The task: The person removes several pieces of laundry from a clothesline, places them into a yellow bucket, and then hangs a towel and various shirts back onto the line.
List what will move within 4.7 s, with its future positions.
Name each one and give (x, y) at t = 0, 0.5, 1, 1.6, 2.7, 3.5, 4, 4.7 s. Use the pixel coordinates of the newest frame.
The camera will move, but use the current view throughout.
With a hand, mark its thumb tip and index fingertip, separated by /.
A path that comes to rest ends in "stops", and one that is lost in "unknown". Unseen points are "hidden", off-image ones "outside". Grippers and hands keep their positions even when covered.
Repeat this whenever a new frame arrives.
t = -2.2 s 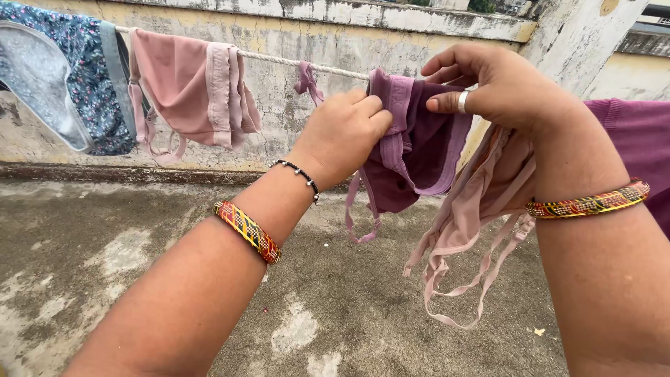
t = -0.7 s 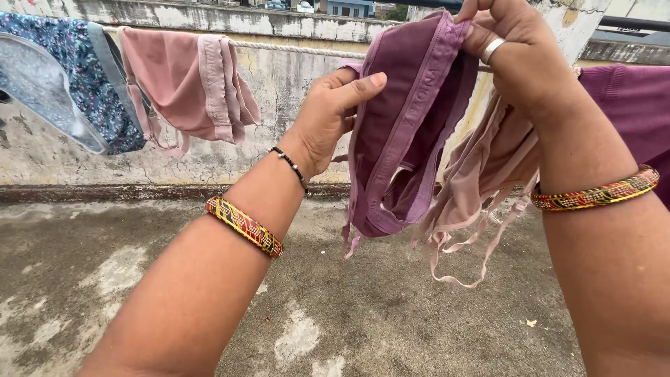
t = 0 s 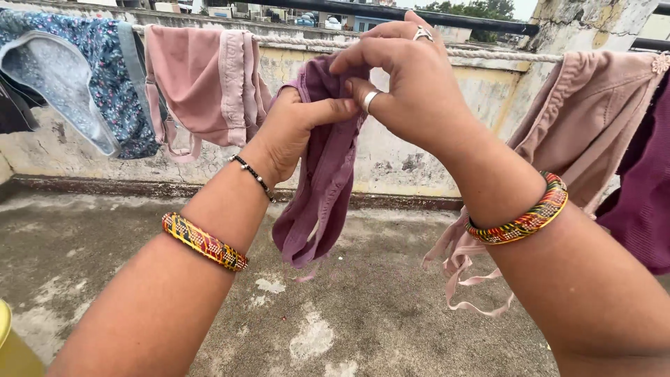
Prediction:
purple bra: (325, 162) (318, 163) (444, 104) (435, 128) (431, 128) (442, 133) (416, 129) (416, 129)
pink bra with wide pale band: (204, 86) (204, 86) (204, 86) (204, 86) (235, 96) (314, 112) (262, 116) (288, 127)
blue floral panties: (84, 84) (84, 84) (84, 84) (84, 84) (84, 84) (84, 84) (84, 84) (132, 80)
left hand: (349, 103)/(354, 94) (301, 55)/(299, 61) (406, 18)/(382, 41) (413, 79)/(409, 77) (304, 87)/(283, 55) (316, 53)/(303, 53) (246, 74)/(241, 54) (218, 84)/(214, 64)
right hand: (353, 91)/(341, 69) (361, 66)/(357, 46) outside (436, 66)/(447, 78) (424, 95)/(426, 79) (428, 93)/(433, 76) (272, 76)/(277, 65) (303, 102)/(312, 100)

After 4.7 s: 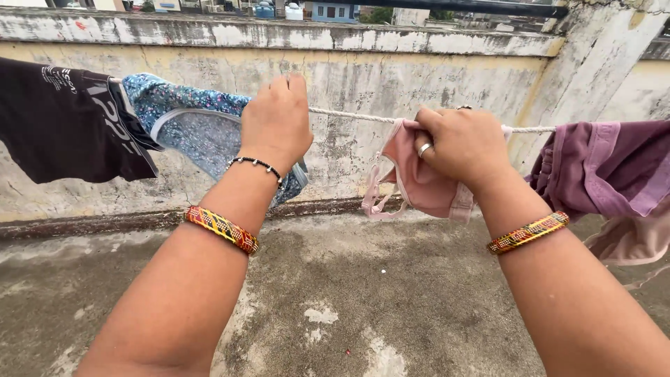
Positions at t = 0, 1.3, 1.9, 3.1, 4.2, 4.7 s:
pink bra with wide pale band: (429, 173) (412, 184) (394, 188) stops
blue floral panties: (215, 131) hidden (237, 187) (236, 174) (221, 184) (217, 180)
right hand: (418, 133)/(428, 128) (431, 138)/(434, 114) (288, 146)/(293, 123) (286, 127)/(316, 124) (290, 148)/(317, 141) (285, 144)/(314, 135)

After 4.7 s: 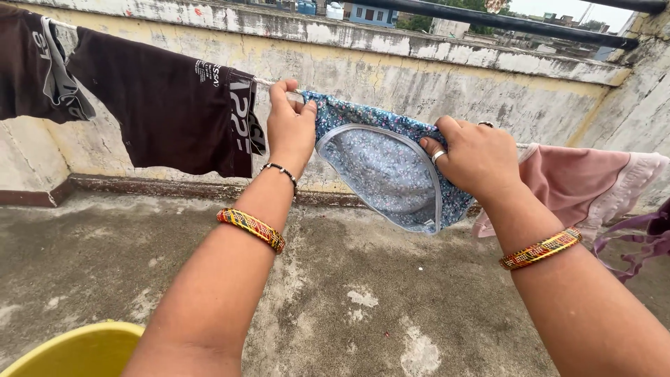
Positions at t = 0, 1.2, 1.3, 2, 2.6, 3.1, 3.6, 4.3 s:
blue floral panties: (387, 162) (389, 156) (396, 160) (413, 155) (363, 111) stops
dark brown boxer briefs: (173, 107) (173, 107) (156, 104) (160, 100) (145, 83) (187, 82) (184, 86) (197, 59)
left hand: (312, 105)/(297, 88) (282, 80)/(270, 78) (262, 87)/(238, 70) (207, 115)/(195, 72) (193, 126)/(175, 91) (192, 131)/(175, 106) (247, 128)/(208, 86) (192, 101)/(166, 64)
right hand: (422, 142)/(443, 137) (434, 134)/(456, 121) (436, 133)/(459, 116) (441, 126)/(463, 106) (288, 118)/(292, 95) (277, 81)/(279, 57) (255, 123)/(257, 110) outside

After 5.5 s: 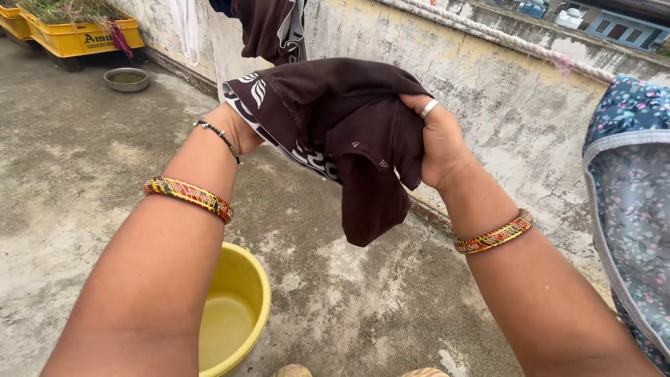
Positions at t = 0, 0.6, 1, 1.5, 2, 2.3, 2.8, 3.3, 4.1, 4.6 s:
dark brown boxer briefs: (340, 131) (360, 182) (348, 153) (320, 162) (330, 104) (377, 93) (445, 109) (446, 63) (429, 128) (406, 96)
left hand: (294, 85)/(310, 83) (304, 114)/(305, 99) (265, 39)/(272, 39) (274, 56)/(263, 54) outside outside (344, 49)/(353, 43) outside (369, 30)/(358, 24) (342, 17)/outside
right hand: (399, 95)/(377, 100) (402, 101)/(394, 76) (380, 146)/(369, 106) (391, 147)/(399, 136) (401, 67)/(399, 43) (364, 100)/(320, 54) (429, 53)/(362, 35) (480, 30)/outside (476, 93)/(488, 71) (523, 75)/(511, 46)

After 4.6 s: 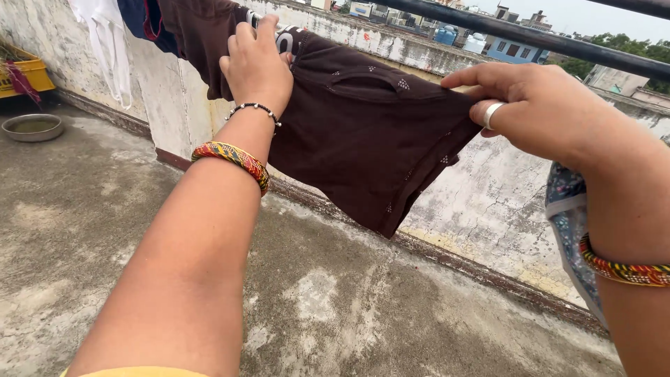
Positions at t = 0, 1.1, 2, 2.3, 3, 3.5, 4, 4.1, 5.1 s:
dark brown boxer briefs: (361, 131) (365, 123) (358, 126) (356, 130) (355, 129) (361, 141) (365, 181) stops
left hand: (286, 57)/(276, 23) (451, 104)/(475, 76) (449, 136)/(451, 117) (460, 151)/(458, 124) (441, 112)/(447, 112) (444, 112)/(448, 113) (394, 210)/(411, 179) (366, 252)/(367, 228) (229, 230)/(226, 225)
right hand: (472, 107)/(455, 81) (497, 84)/(480, 80) (500, 107)/(472, 92) (498, 116)/(474, 97) (454, 176)/(465, 172) (501, 268)/(497, 265) (414, 254)/(411, 257) (391, 251)/(387, 253) (296, 245)/(304, 249)

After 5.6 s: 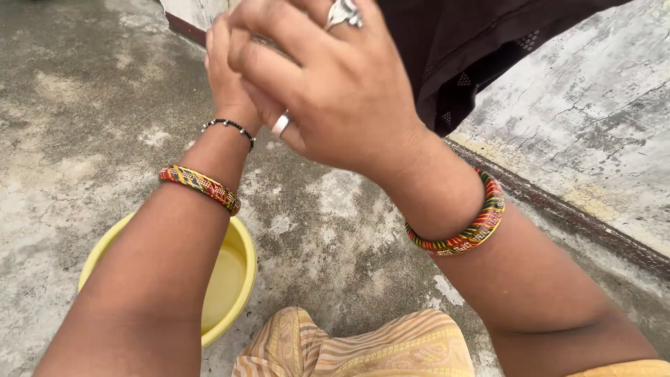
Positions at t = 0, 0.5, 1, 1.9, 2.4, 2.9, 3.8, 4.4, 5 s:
dark brown boxer briefs: (482, 47) outside outside outside outside outside outside (403, 1) (403, 21)
left hand: (269, 51)/(258, 19) (442, 16)/outside (440, 72)/(493, 11) outside outside outside outside outside (143, 159)/(120, 102)

